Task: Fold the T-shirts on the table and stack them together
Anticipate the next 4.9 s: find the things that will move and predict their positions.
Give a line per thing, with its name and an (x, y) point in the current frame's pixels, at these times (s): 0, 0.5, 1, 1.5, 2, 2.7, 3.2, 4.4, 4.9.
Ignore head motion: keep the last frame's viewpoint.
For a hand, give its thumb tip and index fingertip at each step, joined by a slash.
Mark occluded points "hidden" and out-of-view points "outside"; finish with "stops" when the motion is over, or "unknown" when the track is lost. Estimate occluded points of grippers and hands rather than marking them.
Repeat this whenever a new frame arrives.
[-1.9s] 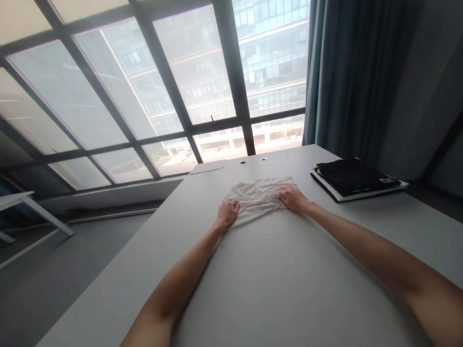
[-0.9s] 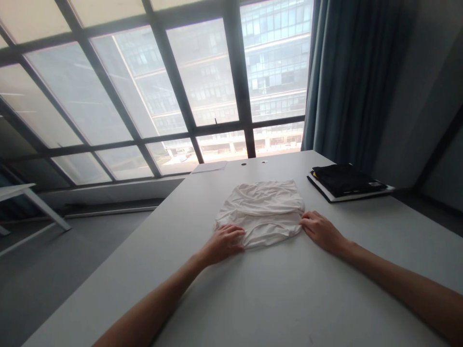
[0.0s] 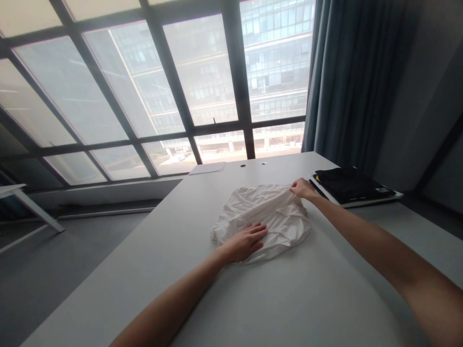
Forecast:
white T-shirt: (262, 218) (264, 223) (264, 224) (265, 225) (266, 228) (270, 244) (268, 241) (271, 256) (267, 250)
left hand: (263, 244)/(272, 234) (248, 233)/(253, 222) (198, 233)/(203, 225) (240, 265)/(242, 266) (232, 278)/(234, 283) (243, 261)/(248, 260) (230, 244)/(235, 230) (221, 270)/(228, 248) (237, 190)/(238, 190)
right hand: (291, 189)/(291, 191) (279, 208)/(280, 206) (331, 207)/(330, 208) (299, 255)/(296, 256) (304, 269)/(302, 270) (307, 252)/(298, 250) (338, 247)/(340, 229) (320, 260)/(311, 242) unknown

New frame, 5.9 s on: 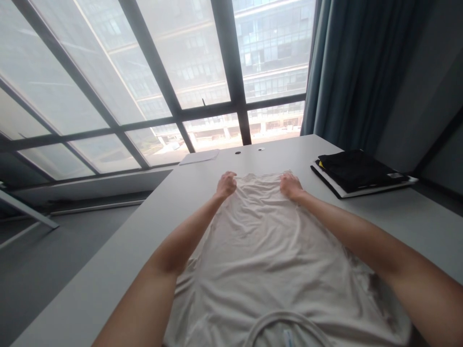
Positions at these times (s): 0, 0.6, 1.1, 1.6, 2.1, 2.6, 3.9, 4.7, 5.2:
left hand: (236, 180)/(236, 173) (250, 189)/(249, 180) (235, 190)/(239, 187) (227, 188)/(231, 188) (230, 196)/(228, 192) (233, 195)/(233, 191) (215, 171)/(215, 170) (228, 190)/(229, 189) (222, 175)/(221, 176)
right hand: (281, 182)/(279, 179) (276, 182)/(278, 174) (284, 182)/(283, 183) (289, 182)/(285, 183) (289, 193)/(289, 191) (292, 179)/(290, 180) (296, 163)/(298, 161) (293, 168)/(295, 167) (291, 160)/(293, 160)

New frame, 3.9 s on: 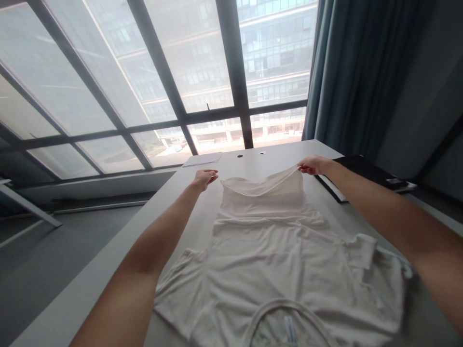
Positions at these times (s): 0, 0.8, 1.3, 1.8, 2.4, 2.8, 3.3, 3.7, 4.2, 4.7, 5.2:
white T-shirt: (268, 249) (269, 250) (269, 248) (268, 246) (268, 246) (269, 246) (268, 242) (268, 233) (268, 242) (272, 256) (268, 251)
left hand: (219, 173)/(218, 172) (230, 192)/(231, 191) (225, 177)/(224, 178) (221, 172)/(218, 169) (221, 168)/(218, 168) (234, 178)/(231, 167) (243, 192)/(240, 185) (242, 187)/(241, 181) (233, 266)/(239, 244) (226, 211)/(231, 203) (225, 185)/(226, 184)
right hand: (297, 166)/(298, 165) (294, 172)/(296, 171) (292, 164)/(294, 164) (296, 161)/(296, 159) (293, 156)/(297, 156) (284, 168)/(284, 160) (279, 189)/(281, 183) (280, 181)/(280, 176) (311, 271)/(295, 246) (295, 199)/(289, 197) (286, 175)/(285, 174)

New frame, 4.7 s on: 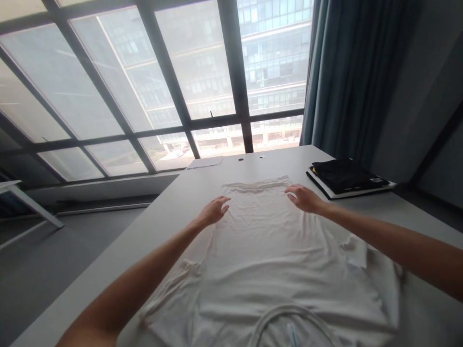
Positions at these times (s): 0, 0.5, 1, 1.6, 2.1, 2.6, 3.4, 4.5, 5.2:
white T-shirt: (268, 246) (266, 245) (267, 249) (266, 248) (266, 247) (265, 243) (265, 239) (263, 236) (265, 235)
left hand: (227, 207)/(232, 200) (226, 185)/(227, 184) (225, 183)/(225, 184) (252, 192)/(250, 187) (243, 187)/(240, 183) unknown
right hand: (289, 196)/(284, 194) (283, 176)/(282, 176) (285, 172)/(284, 173) (265, 187)/(267, 182) (272, 180)/(274, 176) (264, 192)/(266, 187) (275, 180)/(277, 176) (290, 201)/(289, 195) (324, 226)/(314, 214)

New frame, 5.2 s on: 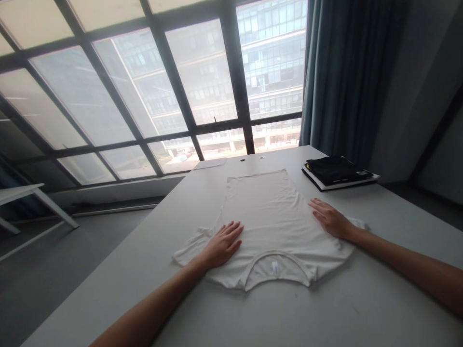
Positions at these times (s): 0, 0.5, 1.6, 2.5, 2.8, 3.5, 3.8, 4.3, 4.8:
left hand: (241, 242)/(246, 227) (300, 252)/(309, 237) (339, 280)/(353, 256) (341, 281)/(353, 259) (341, 283)/(354, 259) (340, 283)/(351, 260) (341, 279)/(353, 261) (218, 238)/(222, 226) (235, 270)/(245, 246)
right hand: (313, 211)/(305, 203) (349, 216)/(350, 218) (344, 214)/(334, 206) (324, 208)/(318, 200) (294, 190)/(283, 199) (301, 181)/(290, 181) (299, 189)/(290, 192) (294, 225)/(288, 217) (285, 236)/(275, 226)

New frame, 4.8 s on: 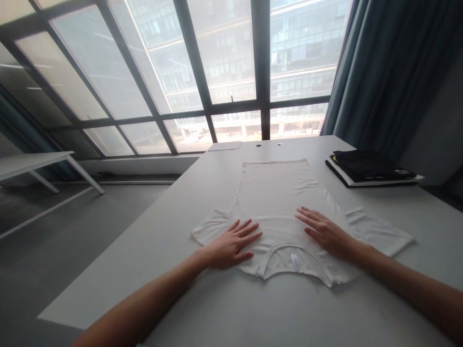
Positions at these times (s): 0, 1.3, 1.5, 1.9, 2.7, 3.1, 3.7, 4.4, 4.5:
left hand: (253, 255)/(263, 232) (255, 261)/(266, 236) (252, 245)/(258, 223) (260, 222)/(264, 206) (274, 165)/(279, 164) (243, 161)/(249, 159) (236, 159)/(241, 158) (259, 167)/(264, 166) (268, 171)/(271, 169)
right hand: (306, 228)/(295, 216) (315, 246)/(303, 227) (315, 243)/(305, 224) (303, 204)/(295, 199) (297, 163)/(288, 163) (315, 156)/(305, 155) (312, 154)/(304, 154) (311, 164)/(303, 164) (295, 173)/(289, 171)

